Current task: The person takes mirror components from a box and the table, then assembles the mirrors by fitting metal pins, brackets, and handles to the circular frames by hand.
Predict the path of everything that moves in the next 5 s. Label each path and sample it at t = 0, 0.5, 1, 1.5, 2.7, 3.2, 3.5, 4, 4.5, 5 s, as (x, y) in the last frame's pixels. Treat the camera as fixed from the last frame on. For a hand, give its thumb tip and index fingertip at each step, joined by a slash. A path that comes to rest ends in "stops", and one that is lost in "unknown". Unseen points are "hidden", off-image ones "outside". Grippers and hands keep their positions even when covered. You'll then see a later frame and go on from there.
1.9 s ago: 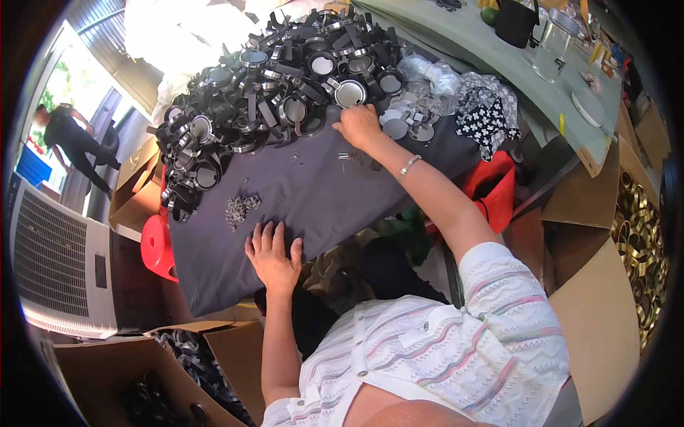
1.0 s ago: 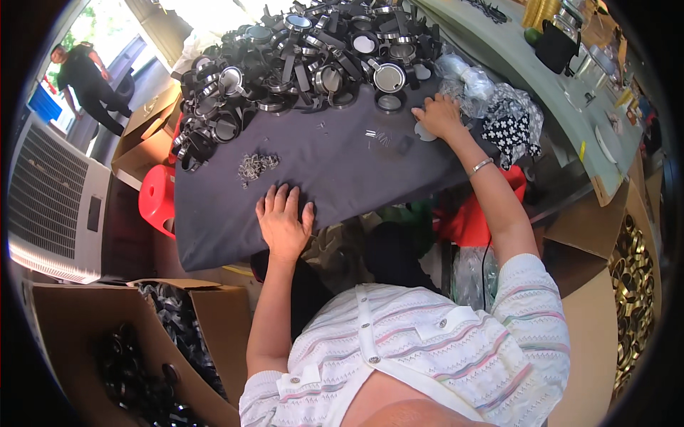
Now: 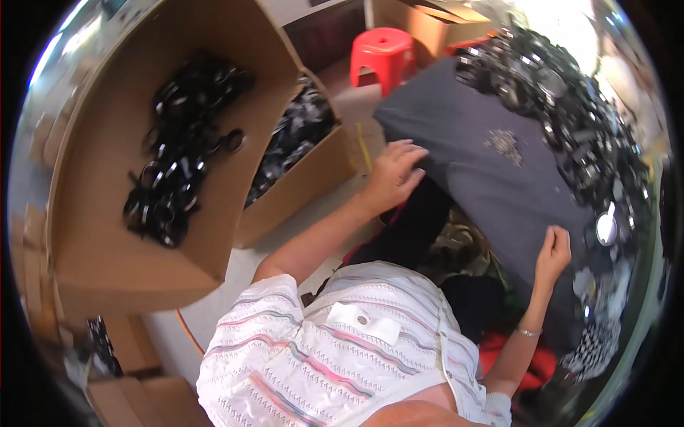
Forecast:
black ring frame with handle and chrome band: (232, 141) (230, 141) (216, 109) (494, 166) (525, 192) (526, 191) (525, 192) stops
round metal disc with tab: hidden hidden hidden hidden (579, 274) (585, 266) (535, 242) (531, 241) (526, 178) (525, 183)
left hand: (419, 172)/(423, 153) (240, 143)/(237, 134) (215, 107)/(218, 110) (460, 135)/(467, 149) (507, 208)/(516, 183) (510, 207)/(519, 180) (509, 207)/(518, 178) (505, 207)/(513, 176) (513, 211)/(518, 166) (513, 214)/(520, 177)
right hand: (552, 229)/(553, 229) (548, 227)/(547, 229) (542, 224)/(543, 227) (478, 210)/(489, 185) (580, 289)/(580, 287) (588, 279)/(590, 278) (524, 262)/(532, 257) (519, 264)/(525, 256) (533, 197)/(535, 193) (527, 206)/(528, 199)

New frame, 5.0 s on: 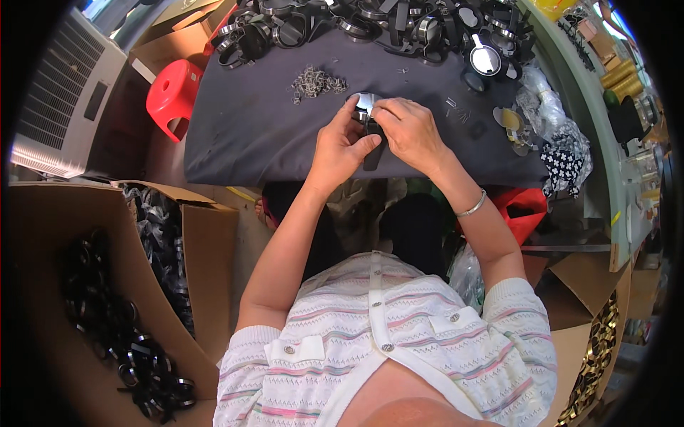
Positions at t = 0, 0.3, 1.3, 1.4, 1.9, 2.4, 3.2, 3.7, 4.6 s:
small metal pin: hidden hidden hidden (411, 69) (389, 121) (372, 119) hidden hidden hidden
left hand: (378, 139)/(357, 99) (371, 130)/(368, 108) (357, 122)/(361, 111) (365, 118)/(367, 108) (362, 120)/(365, 111) (363, 119)/(366, 111) (359, 120)/(364, 111) (354, 127)/(357, 120) (357, 118)/(361, 110)
right hand: (385, 121)/(380, 115) (377, 123)/(375, 116) (404, 73)/(402, 72) (413, 74)/(412, 73) (392, 117)/(394, 115) (378, 120)/(382, 115) (411, 111)/(413, 107) (439, 120)/(443, 119) (377, 112)/(376, 112)

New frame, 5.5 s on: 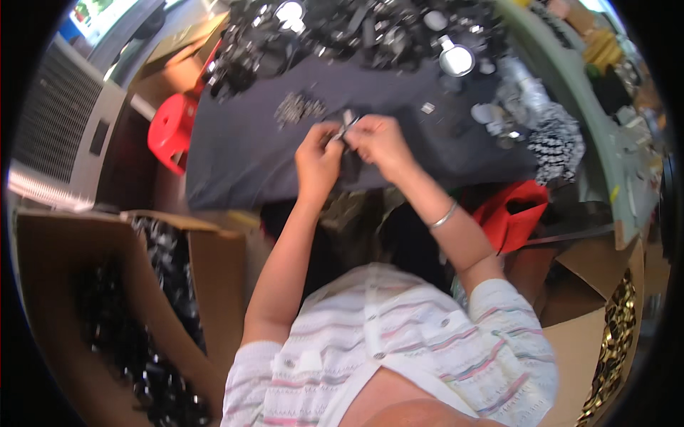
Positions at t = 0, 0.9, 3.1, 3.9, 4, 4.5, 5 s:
black ring frame with handle and chrome band: (344, 130) (331, 135) (322, 149) (243, 40) (255, 40) hidden hidden
round metal disc with tab: (342, 121) (332, 128) (333, 147) (245, 37) (257, 37) hidden hidden
black plastic handle strip: hidden hidden hidden (399, 139) (403, 140) (409, 120) (422, 119)
left hand: (334, 141)/(337, 130) (319, 145)/(316, 136) (315, 155)/(309, 151) (245, 44)/(241, 42) (256, 47)/(250, 45) (162, 256)/(152, 249) (170, 411)/outside
right hand: (346, 135)/(350, 140) (376, 118)/(379, 108) (323, 150)/(319, 138) (396, 139)/(405, 139) (397, 139)/(405, 139) (408, 123)/(408, 118) (416, 118)/(416, 113)

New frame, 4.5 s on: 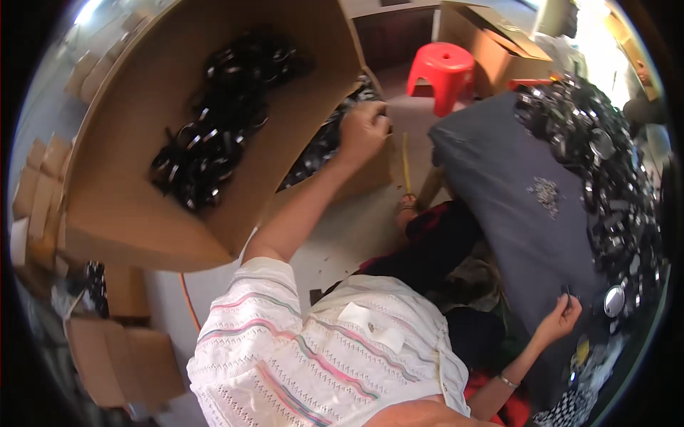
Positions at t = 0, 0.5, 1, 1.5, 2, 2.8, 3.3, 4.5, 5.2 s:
black ring frame with handle and chrome band: hidden hidden hidden hidden (230, 110) (557, 241) (552, 248) (550, 247) (548, 244)
round metal disc with tab: hidden hidden hidden hidden hidden (585, 350) (585, 350) (561, 306) (563, 242)
black plastic handle strip: (568, 297) (570, 306) (570, 302) (570, 302) (569, 307) (535, 266) (528, 256) (523, 267) (524, 271)
left hand: (382, 117)/(383, 104) (192, 162)/(170, 168) (220, 150)/(202, 159) (228, 140)/(224, 144) (227, 108)/(226, 111) (542, 226)/(536, 229) (537, 255)/(551, 236) (538, 264)/(551, 230) (539, 266)/(554, 222)
right hand: (566, 297)/(568, 295) (570, 301)/(573, 298) (569, 295)/(572, 292) (569, 296)/(573, 293) (570, 301)/(577, 300) (532, 270)/(535, 271) (524, 263)/(529, 266) (535, 317)/(538, 316) (554, 256)/(559, 256)

